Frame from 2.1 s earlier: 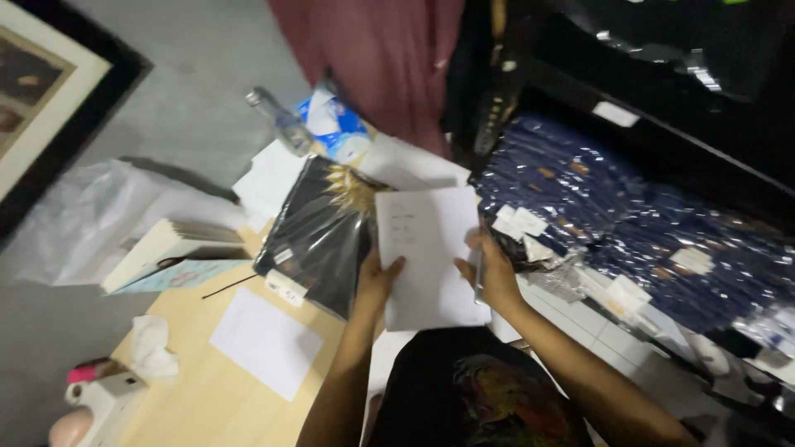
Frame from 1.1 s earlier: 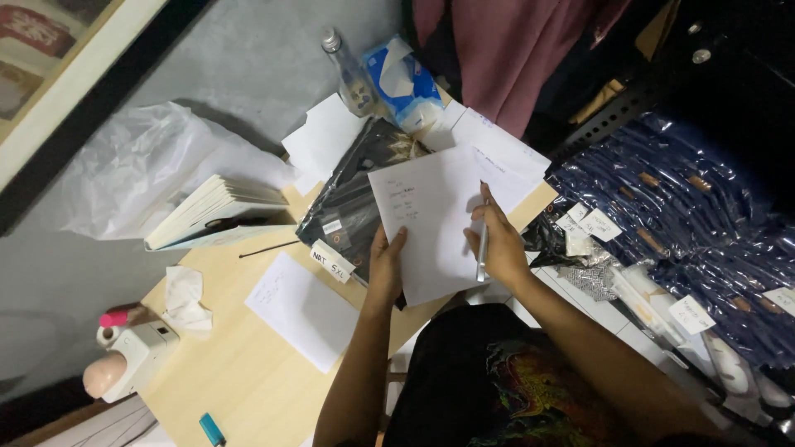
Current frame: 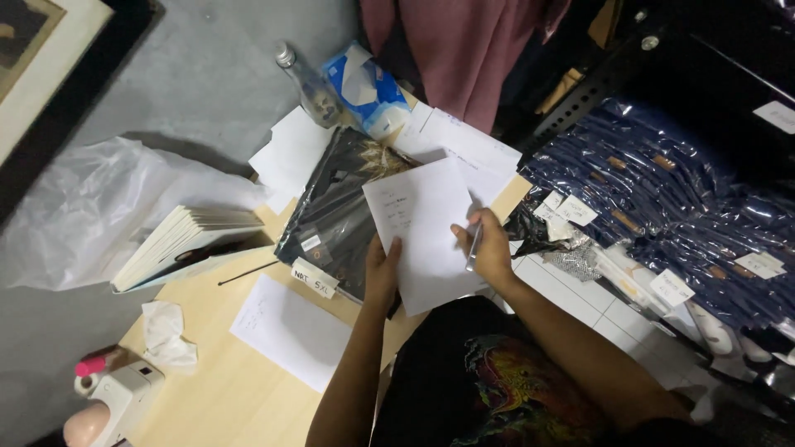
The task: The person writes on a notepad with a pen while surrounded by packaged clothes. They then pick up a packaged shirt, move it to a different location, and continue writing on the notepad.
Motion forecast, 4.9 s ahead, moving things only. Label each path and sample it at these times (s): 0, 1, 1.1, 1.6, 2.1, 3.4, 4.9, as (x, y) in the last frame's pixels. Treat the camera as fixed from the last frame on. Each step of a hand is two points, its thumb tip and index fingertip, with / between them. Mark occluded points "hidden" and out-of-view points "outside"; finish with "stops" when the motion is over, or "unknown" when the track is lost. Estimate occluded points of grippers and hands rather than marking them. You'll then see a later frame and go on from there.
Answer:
white lined notepad: (425, 233) (433, 218) (433, 218) (433, 219) (459, 217) (633, 278) (683, 294)
silver pen: (475, 243) (470, 247) (471, 246) (478, 245) (475, 251) (683, 338) hidden
left hand: (396, 234)/(385, 223) (404, 256)/(390, 241) (404, 253)/(389, 237) (401, 238)/(388, 228) (439, 227)/(453, 220) (619, 284)/(599, 266) (612, 281)/(597, 260)
right hand: (449, 231)/(466, 226) (453, 240)/(469, 226) (455, 241)/(470, 225) (463, 238)/(474, 226) (445, 262)/(458, 233) (632, 334)/(690, 310) (760, 343)/(718, 335)

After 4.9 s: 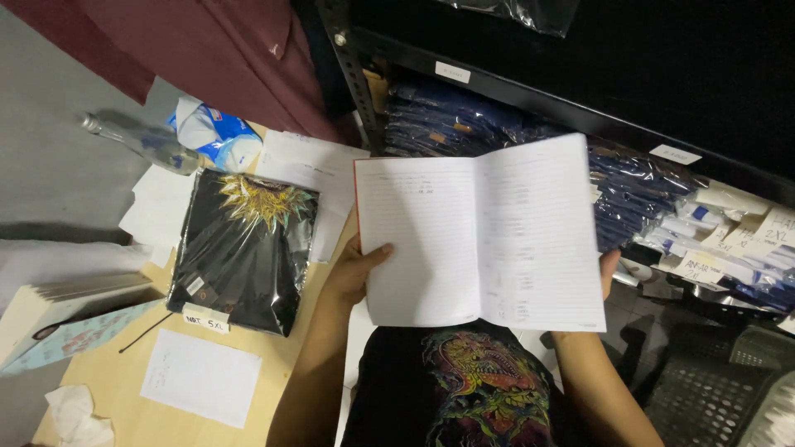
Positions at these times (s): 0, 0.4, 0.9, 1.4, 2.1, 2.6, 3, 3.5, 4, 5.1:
white lined notepad: (478, 238) (439, 245) (451, 246) (465, 242) (464, 240) (462, 239) (461, 242) (464, 245) (475, 247) (510, 260)
silver pen: hidden (512, 304) (546, 293) (557, 295) (553, 287) (551, 288) (556, 290) (554, 294) (560, 288) (603, 331)
left hand: (396, 244)/(392, 229) (405, 245)/(409, 231) (405, 225)/(423, 219) (435, 238)/(435, 233) (435, 230)/(436, 224) (432, 231)/(433, 223) (435, 236)/(435, 227) (441, 236)/(439, 231) (457, 233)/(453, 226) (514, 303)/(482, 259)
right hand: (557, 262)/(538, 265) (476, 262)/(506, 263) (500, 259)/(529, 265) (507, 258)/(541, 267) (506, 252)/(538, 263) (503, 252)/(534, 266) (516, 244)/(533, 267) (516, 250)/(535, 271) (521, 253)/(542, 271) (563, 288)/(592, 295)

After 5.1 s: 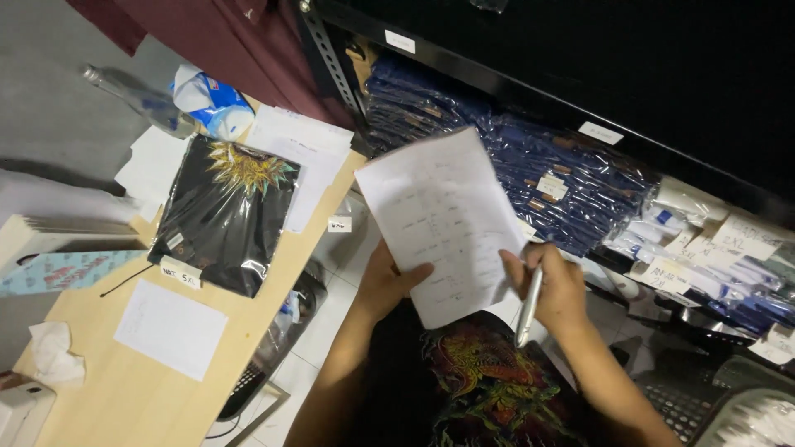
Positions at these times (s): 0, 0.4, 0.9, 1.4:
white lined notepad: (445, 226) (606, 121) outside outside
silver pen: (529, 305) (709, 262) (753, 127) (792, 95)
left hand: (435, 260)/(417, 222) (512, 217)/(477, 138) (632, 87)/outside (577, 41)/outside
right hand: (498, 262)/(523, 269) (671, 191)/(724, 207) (739, 70)/(788, 73) (783, 27)/outside

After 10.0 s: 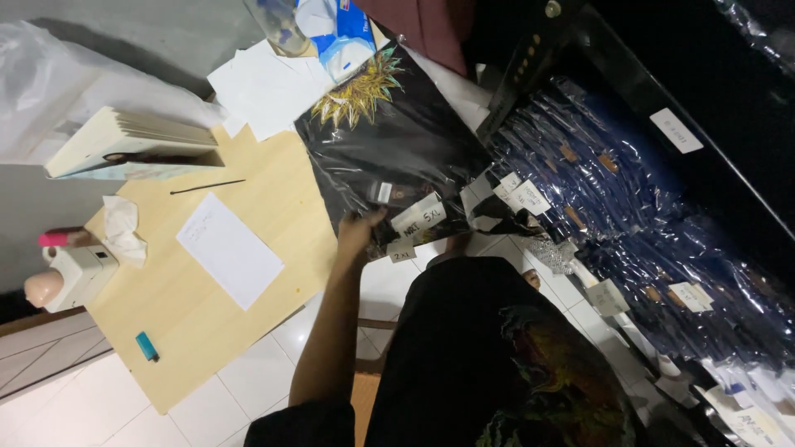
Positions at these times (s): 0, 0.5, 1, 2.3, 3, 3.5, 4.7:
packaged black shirt with gold print, 5XL label: (391, 149) (366, 137) (424, 156) (459, 174) stops
left hand: (385, 210)/(363, 205) (312, 170)/(309, 184) (443, 207)/(440, 204) outside outside outside outside

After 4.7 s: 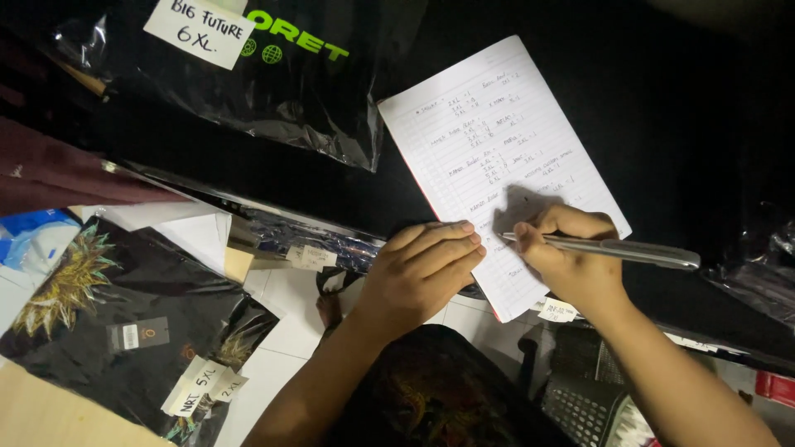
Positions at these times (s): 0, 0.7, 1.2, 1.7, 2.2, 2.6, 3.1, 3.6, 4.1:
silver pen: (602, 248) (587, 250) (590, 250) (594, 248) (592, 249) (640, 203) (653, 209) (609, 208) (600, 226)
right hand: (512, 226)/(533, 254) (505, 232)/(531, 262) (505, 230)/(530, 259) (507, 228)/(531, 255) (510, 229)/(533, 257) (560, 191)/(579, 210) (577, 195)/(587, 196) (526, 212)/(539, 232) (508, 214)/(539, 241)

